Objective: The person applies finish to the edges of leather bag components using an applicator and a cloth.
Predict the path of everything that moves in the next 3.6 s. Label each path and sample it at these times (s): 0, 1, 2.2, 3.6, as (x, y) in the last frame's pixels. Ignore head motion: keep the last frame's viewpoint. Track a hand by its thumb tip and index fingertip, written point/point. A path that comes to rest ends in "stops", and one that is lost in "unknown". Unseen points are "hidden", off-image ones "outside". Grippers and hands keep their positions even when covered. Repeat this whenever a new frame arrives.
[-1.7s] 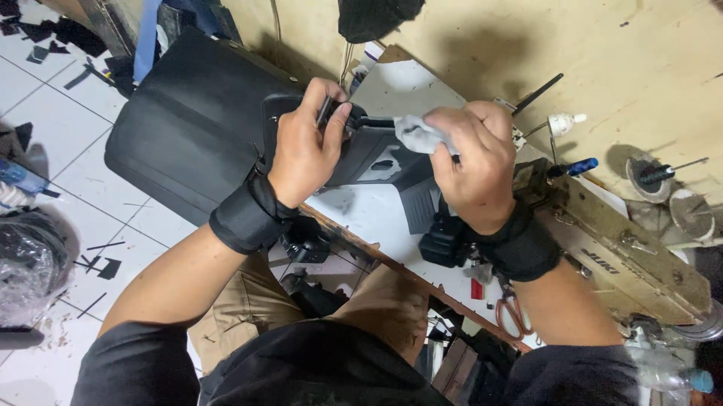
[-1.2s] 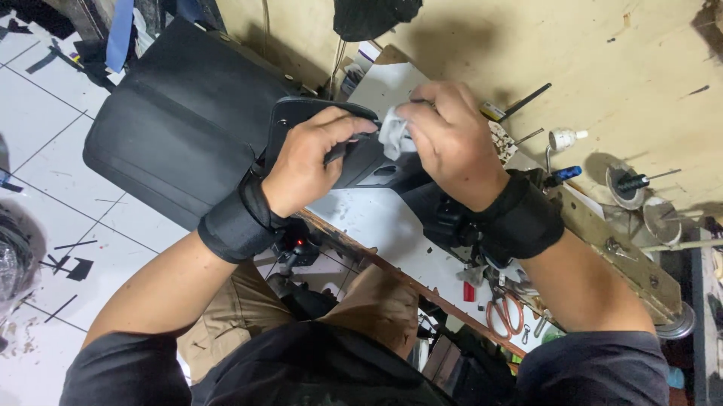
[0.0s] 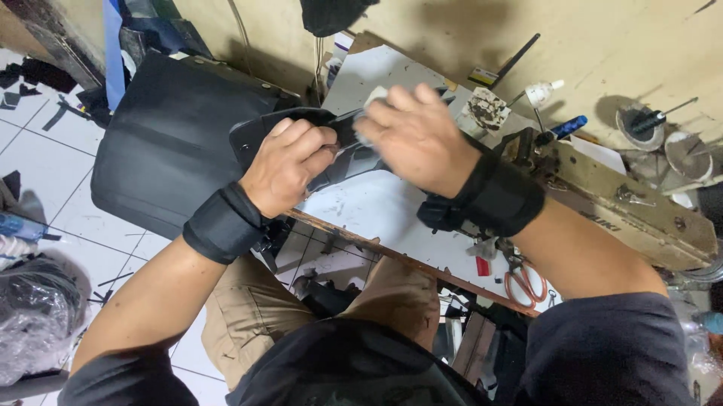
black leather bag component: (348, 147) (375, 144) (377, 150) (371, 133)
small white cloth: (374, 104) (442, 113) (436, 130) (385, 165)
left hand: (322, 167)/(331, 156) (322, 167)/(338, 153) (328, 162)/(338, 149) (371, 174)/(371, 160)
right hand: (379, 142)/(365, 129) (446, 127)/(449, 114) (448, 129)/(447, 130) (396, 173)/(387, 164)

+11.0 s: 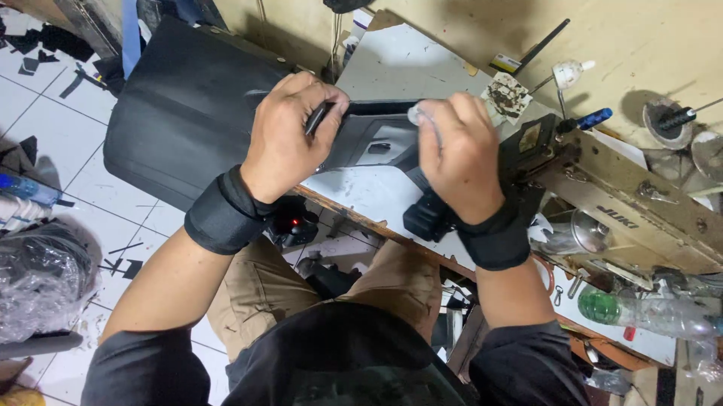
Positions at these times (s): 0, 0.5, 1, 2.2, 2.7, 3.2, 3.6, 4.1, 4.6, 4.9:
black leather bag component: (378, 133) (386, 133) (401, 134) (357, 145) (397, 139) (400, 133) (405, 134) (408, 135) stops
small white cloth: (419, 115) (455, 118) (474, 128) (358, 129) (439, 128) (450, 120) (452, 119) (471, 123) (497, 122) (487, 126)
left hand: (339, 110)/(342, 101) (339, 114)/(343, 107) (341, 114)/(342, 107) (344, 121)/(345, 113) (347, 115)/(350, 108) (338, 113)/(339, 109) (339, 111)/(335, 112) (338, 112)/(334, 112) (336, 115)/(332, 116) (337, 115)/(332, 118)
right hand: (419, 120)/(415, 109) (459, 121)/(460, 113) (478, 128)/(480, 120) (372, 138)/(369, 123) (445, 135)/(446, 128) (464, 125)/(464, 119) (464, 123)/(462, 120) (482, 129)/(483, 121) (505, 126)/(505, 119) (498, 129)/(495, 123)

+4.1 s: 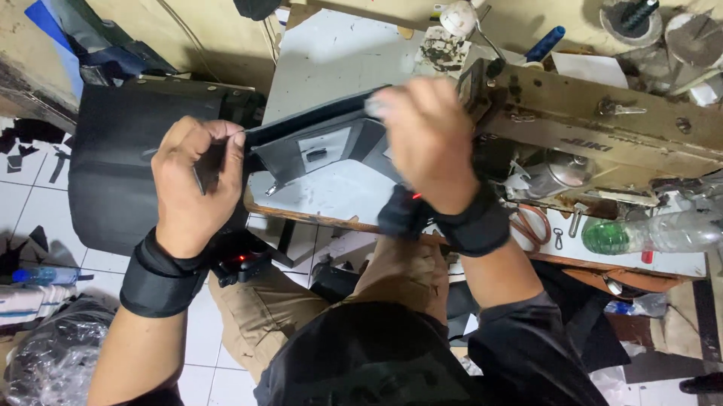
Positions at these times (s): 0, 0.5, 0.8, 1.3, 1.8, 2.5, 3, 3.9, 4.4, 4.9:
black leather bag component: (316, 139) (320, 138) (322, 135) (325, 137) (293, 160) (265, 172) (271, 169) (311, 149) (283, 157) (270, 167)
small white cloth: (375, 106) (402, 96) (400, 101) (400, 107) (315, 127) (243, 139) (255, 141) (407, 100) (255, 119) (250, 137)
left hand: (238, 137)/(233, 139) (237, 141)/(232, 143) (238, 141)/(233, 145) (234, 137)/(231, 140) (237, 146)/(234, 141) (241, 149)/(233, 140) (248, 152)/(242, 140) (243, 144)/(236, 138) (241, 148)/(234, 141) (242, 151)/(235, 143)
right hand: (389, 109)/(386, 101) (412, 98)/(409, 91) (413, 101)/(406, 96) (420, 113)/(413, 109) (337, 116)/(324, 108) (256, 138)/(246, 128) (268, 142)/(263, 134) (415, 99)/(409, 96) (265, 122)/(264, 112) (269, 134)/(272, 126)

